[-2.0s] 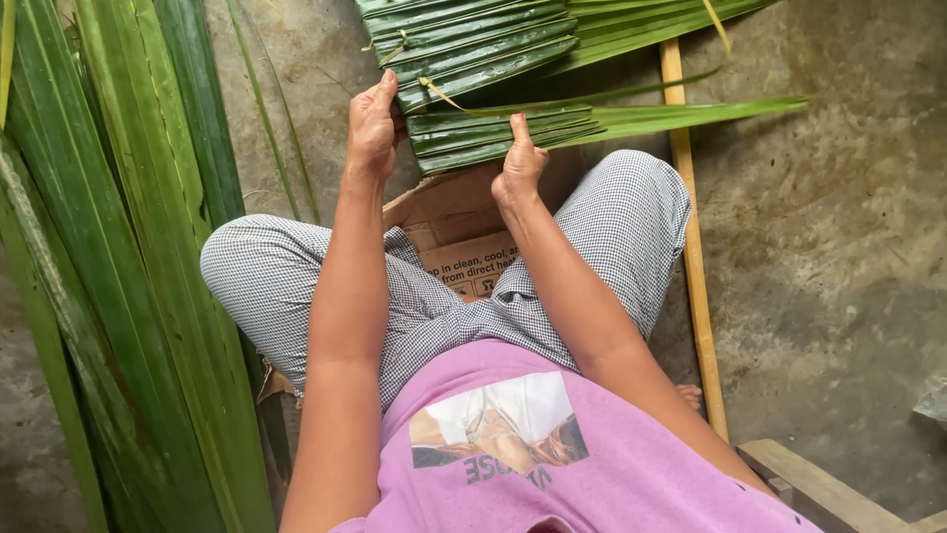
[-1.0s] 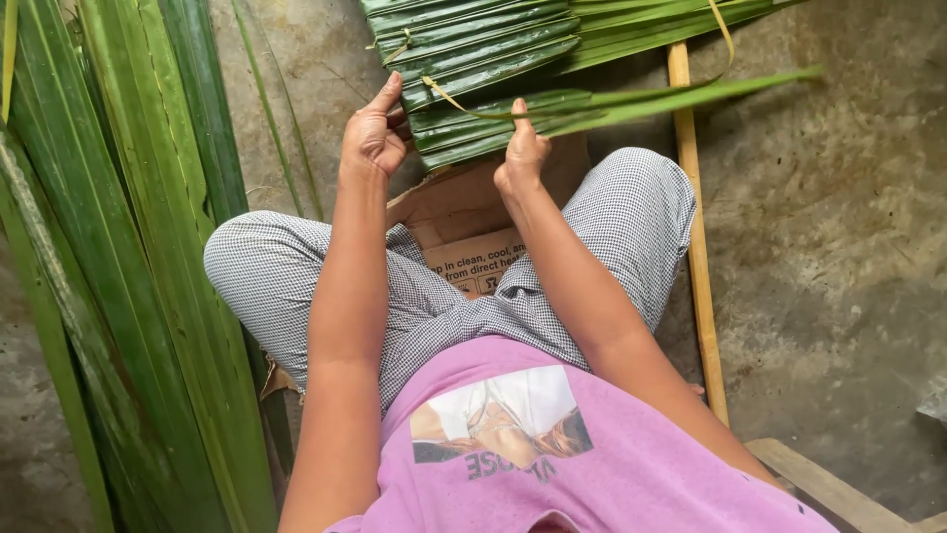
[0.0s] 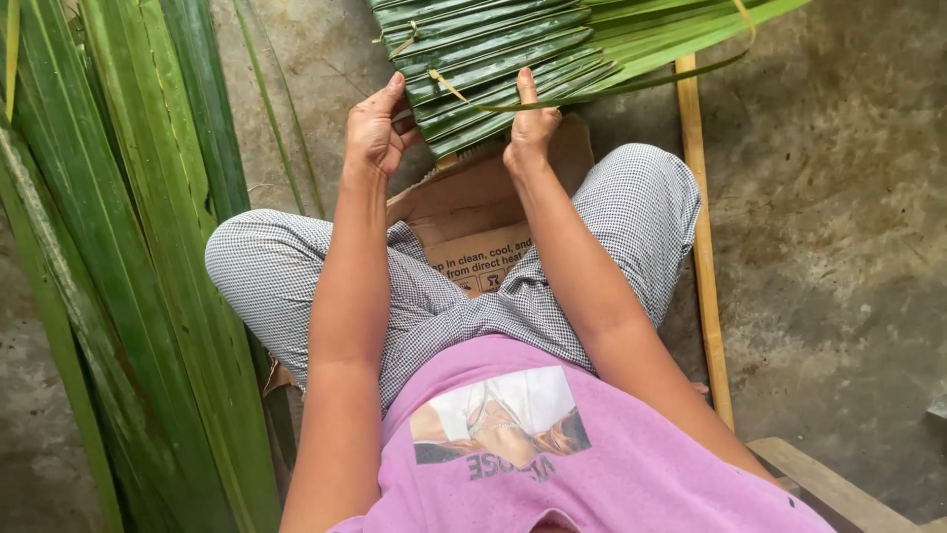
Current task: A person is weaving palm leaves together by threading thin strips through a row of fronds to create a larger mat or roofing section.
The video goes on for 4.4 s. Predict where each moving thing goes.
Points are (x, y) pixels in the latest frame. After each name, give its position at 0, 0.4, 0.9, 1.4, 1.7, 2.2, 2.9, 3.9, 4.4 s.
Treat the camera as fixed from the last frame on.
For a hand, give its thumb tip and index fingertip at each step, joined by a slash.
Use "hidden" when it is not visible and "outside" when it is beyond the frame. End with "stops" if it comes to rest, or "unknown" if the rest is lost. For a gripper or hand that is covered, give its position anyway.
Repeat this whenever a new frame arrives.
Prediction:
left hand: (396, 80)/(408, 83) (397, 80)/(409, 89) (396, 80)/(408, 90) (393, 76)/(405, 88) (402, 80)/(411, 92) (409, 87)/(414, 92) (425, 101)/(414, 88) (417, 108)/(401, 93) (374, 58)/(372, 52)
right hand: (524, 76)/(516, 83) (529, 83)/(522, 93) (529, 82)/(522, 85) (531, 72)/(518, 79) (539, 83)/(527, 110) (529, 77)/(528, 89) (522, 69)/(535, 118) (442, 96)/(445, 103) (444, 111)/(440, 104)

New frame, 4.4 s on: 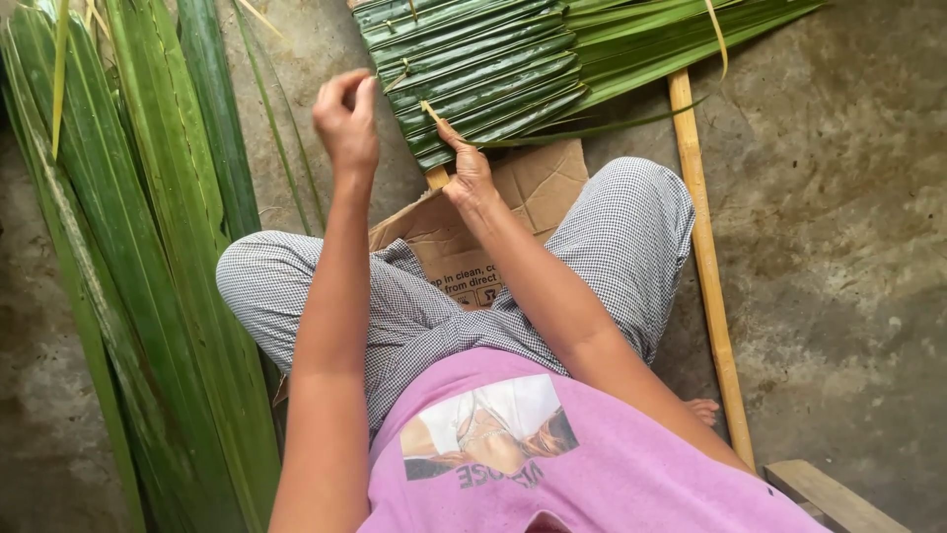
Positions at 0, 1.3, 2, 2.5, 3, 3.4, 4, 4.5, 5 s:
thin palm stitching strip: (636, 123) (625, 158) (634, 38) (628, 48) (634, 106) (595, 199) (608, 170) (614, 170) (629, 123)
left hand: (368, 82)/(367, 77) (385, 14)/(390, 13) (421, 114)/(419, 105) (423, 117)/(425, 115) (427, 116)/(431, 113) (434, 120)/(433, 117) (435, 118)/(428, 118) (429, 113)/(424, 113) (434, 125)/(436, 112)
right hand: (441, 128)/(437, 121) (451, 127)/(444, 126) (450, 130)/(447, 121) (449, 131)/(446, 121) (451, 127)/(446, 121) (451, 122)/(448, 130) (445, 121)/(446, 129) (449, 127)/(444, 117) (449, 95)/(447, 100)

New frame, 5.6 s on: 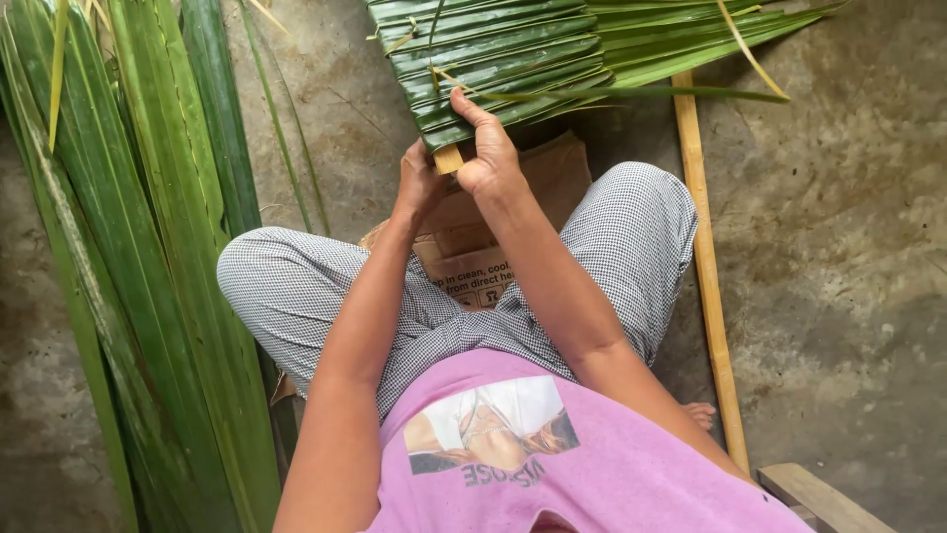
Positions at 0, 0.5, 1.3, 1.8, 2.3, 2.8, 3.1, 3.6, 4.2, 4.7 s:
stitched palm leaf panel: (500, 56) (500, 59) (494, 62) (495, 61) (493, 61) (493, 67) (493, 66) (489, 64) stops
thin palm stitching strip: (629, 92) (611, 126) (614, 138) (617, 147) (618, 141) (619, 148) (611, 156) (598, 207) (587, 232) (525, 244)
left hand: (452, 152)/(442, 127) (408, 175)/(414, 149) (426, 153)/(433, 138) (434, 154)/(432, 141) (440, 154)/(440, 144) (436, 148)/(446, 148) (441, 145)/(450, 147) (449, 139)/(444, 136) (433, 126)/(441, 124) (339, 34)/(355, 31)
right hand: (457, 97)/(451, 96) (456, 98)/(452, 98) (454, 106)/(452, 109) (454, 107)/(453, 111) (453, 107)/(452, 116) (446, 102)/(453, 122) (447, 103)/(453, 121) (437, 115)/(448, 134) (440, 123)/(455, 144) (455, 124)/(453, 127)

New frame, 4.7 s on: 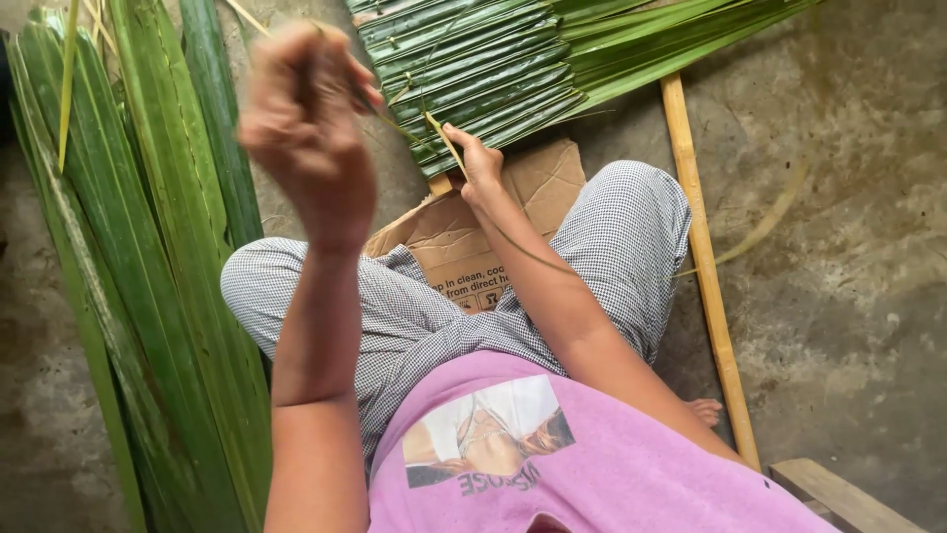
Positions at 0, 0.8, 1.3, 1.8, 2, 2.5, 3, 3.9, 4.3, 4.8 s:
thin palm stitching strip: (518, 247) (341, 64) (392, 94) (433, 137) (464, 186) (497, 239) (454, 156) (411, 159) (425, 101) (393, 124)
left hand: (325, 46)/(340, 42) (365, 59)/(367, 60) (416, 64)/(411, 56) (409, 75)/(408, 62) (388, 113)/(392, 110) (442, 156)/(443, 160) (389, 149)/(420, 144) (458, 193)/(457, 207) (391, 150)/(405, 141) (449, 156)/(446, 158)
right hand: (449, 127)/(447, 130) (445, 130)/(445, 135) (443, 129)/(444, 139) (443, 127)/(444, 143) (445, 124)/(453, 137) (445, 125)/(457, 147) stops

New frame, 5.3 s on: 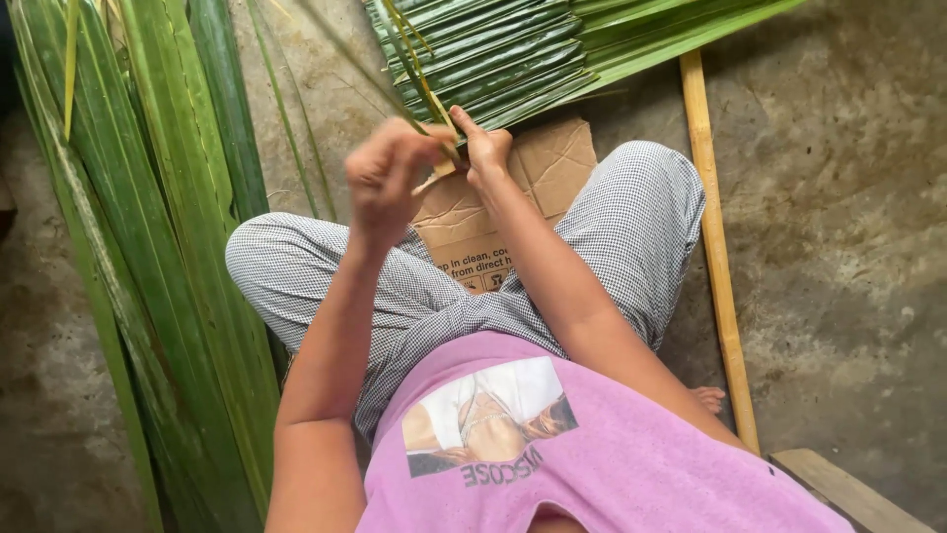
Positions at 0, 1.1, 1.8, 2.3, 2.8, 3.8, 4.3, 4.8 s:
thin palm stitching strip: (392, 101) (468, 186) (479, 211) (521, 276) (368, 100) (362, 127) (351, 142) (382, 129)
left hand: (421, 143)/(446, 152) (492, 215)/(500, 217) (415, 174)/(413, 143) (449, 140)/(446, 131) (453, 152)/(454, 167) (408, 150)/(432, 154) (424, 155)/(449, 156) (430, 158)/(455, 170)
right hand: (452, 107)/(468, 132) (448, 109)/(464, 134) (444, 106)/(463, 124) (451, 108)/(464, 128) (448, 103)/(466, 126) (445, 130)/(447, 112) (460, 138)/(458, 101) (446, 130)/(455, 102)

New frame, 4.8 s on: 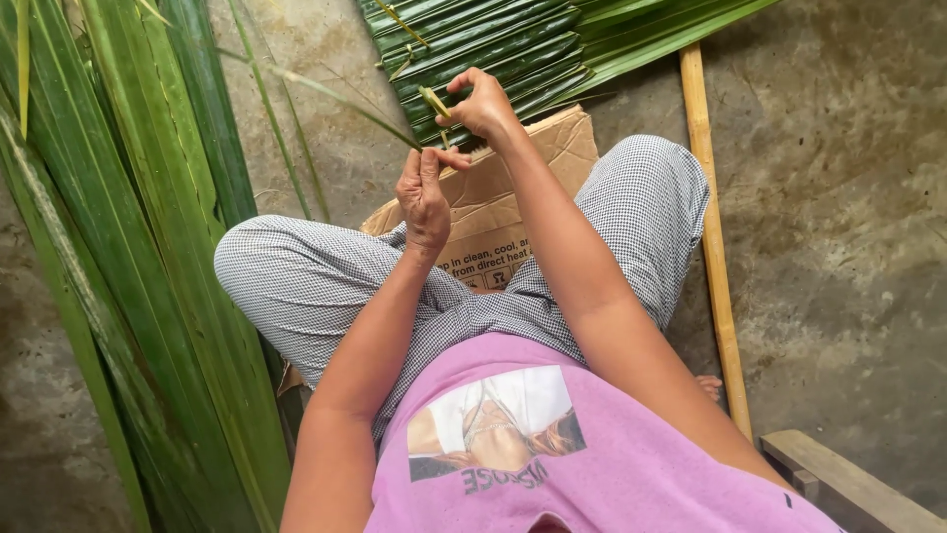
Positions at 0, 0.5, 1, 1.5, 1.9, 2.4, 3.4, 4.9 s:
thin palm stitching strip: (377, 121) (472, 185) (416, 265) (457, 154) (473, 194) (483, 208) (492, 214) (447, 291)
left hand: (429, 153)/(454, 165) (494, 227)/(509, 233) (471, 173)/(452, 139) (469, 177)/(485, 175) (507, 237)/(520, 239) (514, 253)/(528, 254) (532, 259)/(544, 265) (428, 139)/(425, 153)
right hand: (442, 123)/(452, 94) (444, 118)/(456, 90) (469, 92)/(462, 58) (440, 86)/(446, 36) (439, 88)/(444, 38) (436, 86)/(442, 34) (425, 95)/(447, 30) (482, 165)/(476, 160)

